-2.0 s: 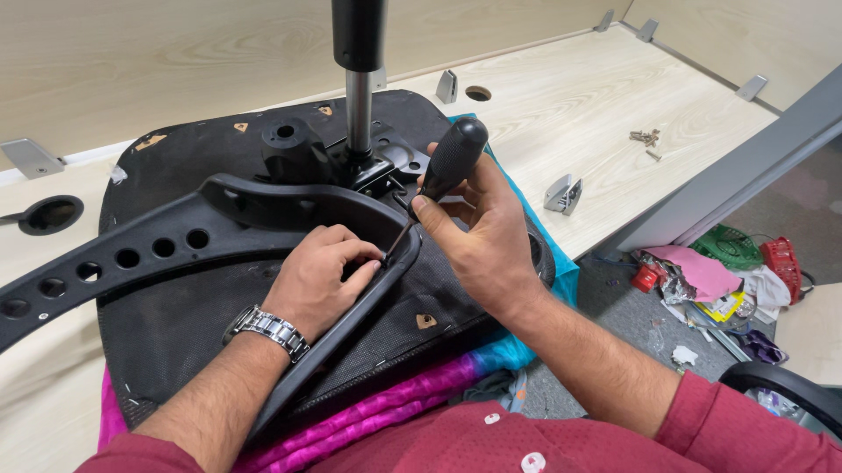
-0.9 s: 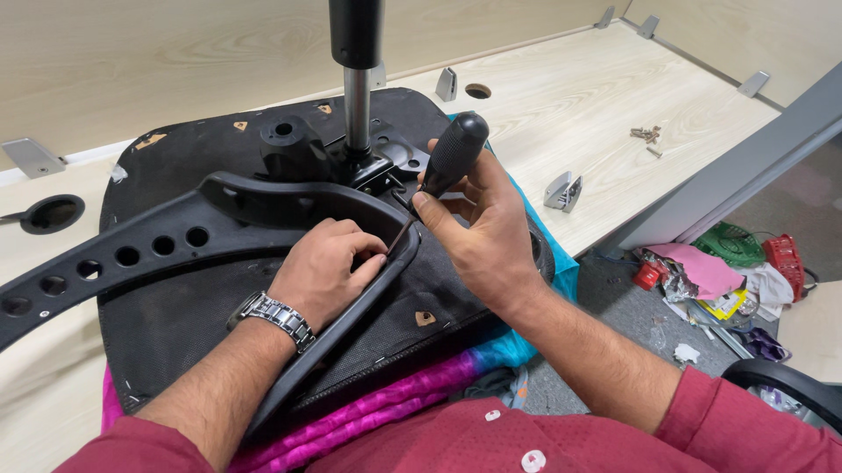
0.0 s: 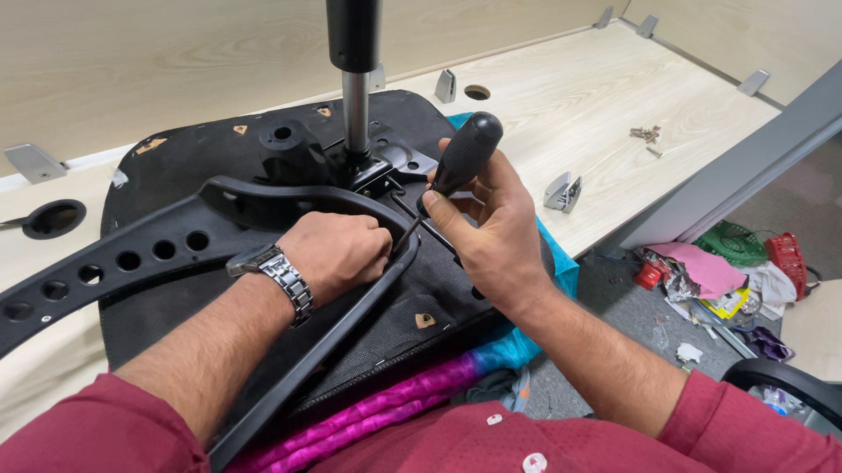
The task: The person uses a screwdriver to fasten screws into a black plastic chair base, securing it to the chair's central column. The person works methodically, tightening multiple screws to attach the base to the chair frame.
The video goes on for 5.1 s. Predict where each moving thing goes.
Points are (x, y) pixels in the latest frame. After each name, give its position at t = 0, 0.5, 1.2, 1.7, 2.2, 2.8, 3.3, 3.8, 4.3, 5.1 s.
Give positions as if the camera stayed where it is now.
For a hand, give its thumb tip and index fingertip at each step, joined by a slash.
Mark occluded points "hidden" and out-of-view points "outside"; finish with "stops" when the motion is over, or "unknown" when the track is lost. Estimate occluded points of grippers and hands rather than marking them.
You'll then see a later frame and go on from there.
black-handled screwdriver: (454, 166) (454, 164) (452, 166) (459, 168) (458, 173) (461, 174) (462, 175) (465, 187) (475, 198) (477, 199)
left hand: (381, 258)/(371, 253) (378, 264)/(366, 255) (381, 263)/(371, 256) (383, 264)/(378, 253) (370, 254)/(385, 260) (370, 256)/(386, 258) (372, 254)/(384, 260) (368, 255)/(383, 263) stops
right hand: (428, 200)/(444, 148) (428, 200)/(443, 144) (426, 203)/(441, 148) (433, 202)/(446, 145) (431, 207)/(443, 150) (433, 205)/(448, 149) (433, 206)/(450, 150) (430, 216)/(456, 175) (449, 231)/(463, 172) (450, 230)/(469, 174)

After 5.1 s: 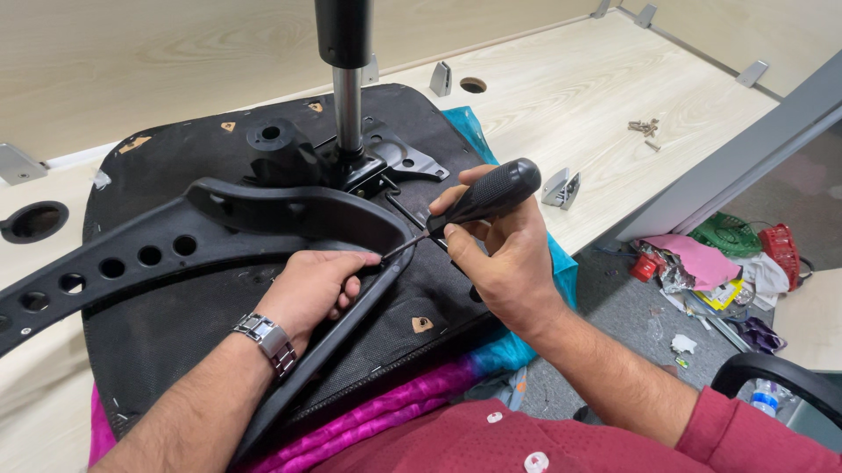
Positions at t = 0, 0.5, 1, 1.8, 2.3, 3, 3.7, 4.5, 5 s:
black-handled screwdriver: (475, 202) (474, 205) (470, 206) (464, 200) (467, 195) (477, 200) (486, 198) (415, 203) (360, 215)
black plastic chair armrest: (167, 248) (167, 249) (167, 248) (165, 248) (169, 249) (171, 250) (170, 251) (148, 253) (148, 253)
left hand: (370, 258)/(378, 271) (369, 258)/(378, 267) (369, 259)/(378, 271) (366, 258)/(379, 266) (365, 260)/(382, 265) (368, 263)/(387, 265) (382, 262)/(378, 250) (280, 294)/(273, 280) (252, 298)/(248, 283)
right hand: (447, 234)/(466, 177) (448, 239)/(461, 175) (431, 233)/(443, 192) (430, 232)/(452, 176) (438, 227)/(456, 170) (433, 221)/(452, 174) (447, 214)/(474, 155) (373, 222)/(394, 159) (321, 239)/(339, 182)

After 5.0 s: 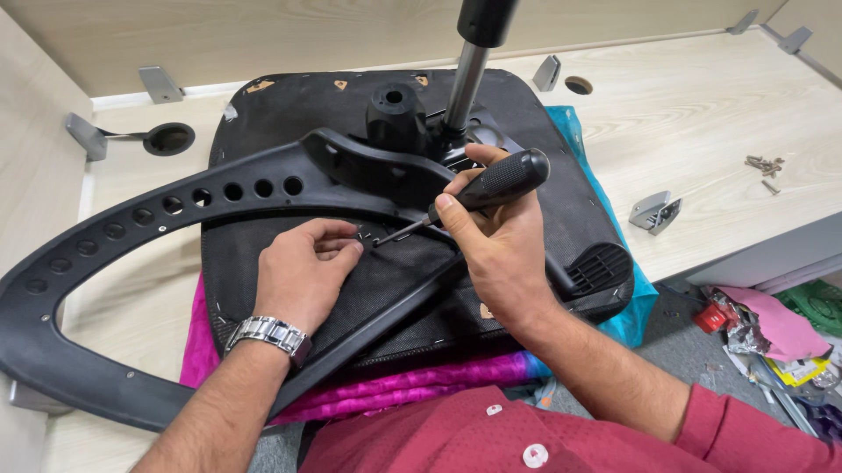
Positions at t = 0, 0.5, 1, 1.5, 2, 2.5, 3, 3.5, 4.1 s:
black-handled screwdriver: (482, 191) (560, 156) (484, 194) (494, 190) (464, 192) (455, 210) (475, 232) (522, 256) (501, 239)
black plastic chair armrest: (278, 185) (278, 185) (307, 201) (317, 188) (330, 190) (387, 218) (404, 227) (439, 237) (466, 262)
left hand: (357, 246)/(353, 231) (361, 261)/(363, 249) (435, 331)/(406, 321) (399, 335)/(420, 300) (386, 361)/(413, 321) (380, 404)/(421, 378) (392, 421)/(421, 388) (408, 437)/(440, 415) (406, 467)/(462, 451)
right hand: (441, 205)/(468, 154) (531, 141)/(552, 117) (463, 219)/(470, 194) (479, 216)/(499, 197) (443, 218)/(463, 179) (448, 239)/(455, 177) (463, 250)/(467, 228) (500, 271)/(498, 225) (492, 261)/(495, 226)

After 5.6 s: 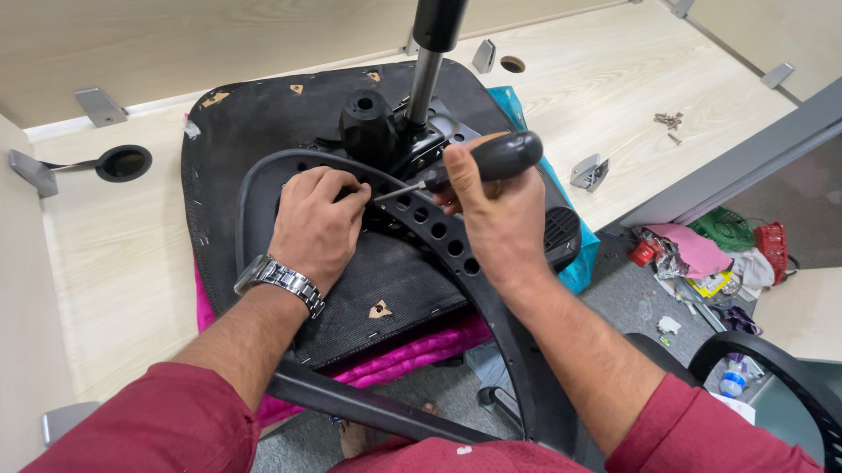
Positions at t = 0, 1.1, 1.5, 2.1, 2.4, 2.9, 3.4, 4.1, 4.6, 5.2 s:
black-handled screwdriver: (471, 166) (460, 184) (455, 176) (449, 178) (446, 177) (448, 178) (449, 164) (446, 162) (436, 162) (437, 162)
black plastic chair armrest: (447, 238) (441, 240) (432, 240) (427, 241) (427, 240) (428, 241) (428, 239) (422, 237) (413, 233) (414, 235)
left hand: (364, 204)/(370, 193) (372, 205)/(373, 203) (373, 211)/(373, 194) (387, 205)/(379, 200) (393, 204)/(386, 197) (394, 204)/(377, 203) (393, 200)/(383, 198) stops
right hand: (452, 152)/(454, 163) (415, 193)/(444, 173) (421, 197)/(440, 149) (395, 194)/(427, 167) (395, 201)/(421, 174) (395, 199)/(429, 174) (403, 182)/(428, 144) (394, 184)/(430, 151) (401, 188)/(415, 141) (401, 182)/(421, 142)

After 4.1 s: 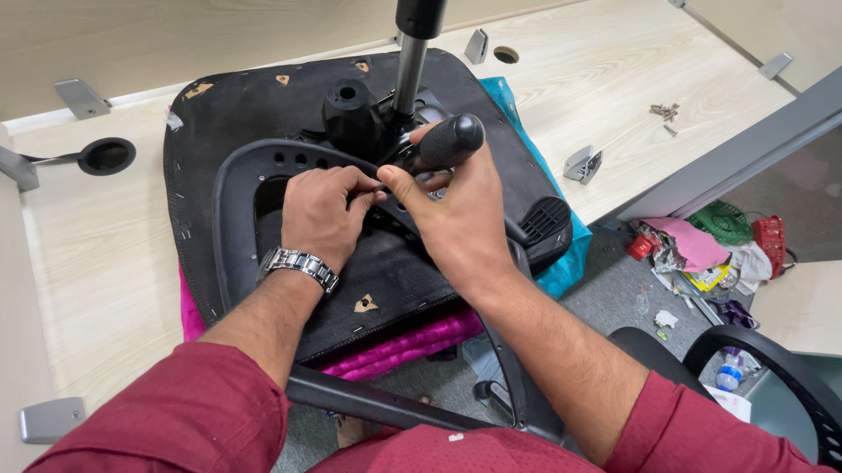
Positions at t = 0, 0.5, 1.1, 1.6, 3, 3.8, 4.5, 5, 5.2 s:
black-handled screwdriver: (435, 150) (425, 150) (426, 150) (444, 161) (430, 165) (459, 191) (463, 176) (451, 190) (474, 165)
black plastic chair armrest: (413, 227) (405, 224) (406, 225) (417, 230) (414, 232) (431, 236) (442, 237) (435, 239) (447, 237)
right hand: (384, 173)/(419, 139) (390, 177)/(404, 128) (390, 171)/(410, 129) (395, 175)/(426, 142) (396, 186)/(413, 155) (411, 204)/(437, 184) (425, 189)/(452, 153) (419, 209)/(442, 171) (444, 180)/(479, 141)

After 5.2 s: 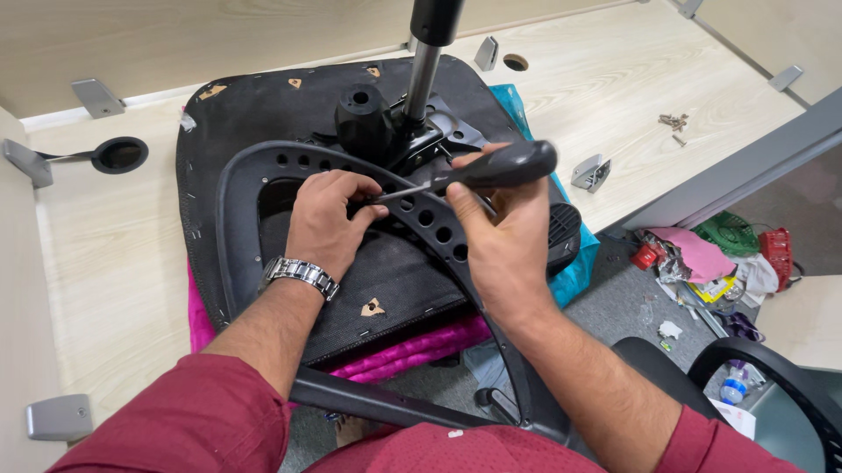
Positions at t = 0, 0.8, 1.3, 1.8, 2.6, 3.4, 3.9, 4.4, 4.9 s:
black-handled screwdriver: (480, 172) (459, 174) (456, 176) (453, 179) (445, 184) (452, 184) (453, 183) (443, 180) (448, 177)
black plastic chair armrest: (451, 243) (437, 241) (436, 243) (430, 244) (424, 241) (428, 245) (428, 243) (419, 240) (421, 238)
left hand: (381, 210)/(372, 194) (367, 204)/(358, 189) (365, 205)/(358, 184) (366, 202)/(359, 189) (365, 198)/(364, 192) (364, 204)/(358, 184) (365, 207)/(354, 187) (368, 199)/(363, 193) (371, 195)/(368, 189)
right hand: (449, 187)/(485, 149) (428, 193)/(451, 160) (428, 195)/(453, 158) (421, 194)/(445, 160) (413, 202)/(438, 166) (422, 198)/(441, 169) (420, 197)/(440, 169) (411, 201)/(434, 161) (411, 196)/(434, 157)

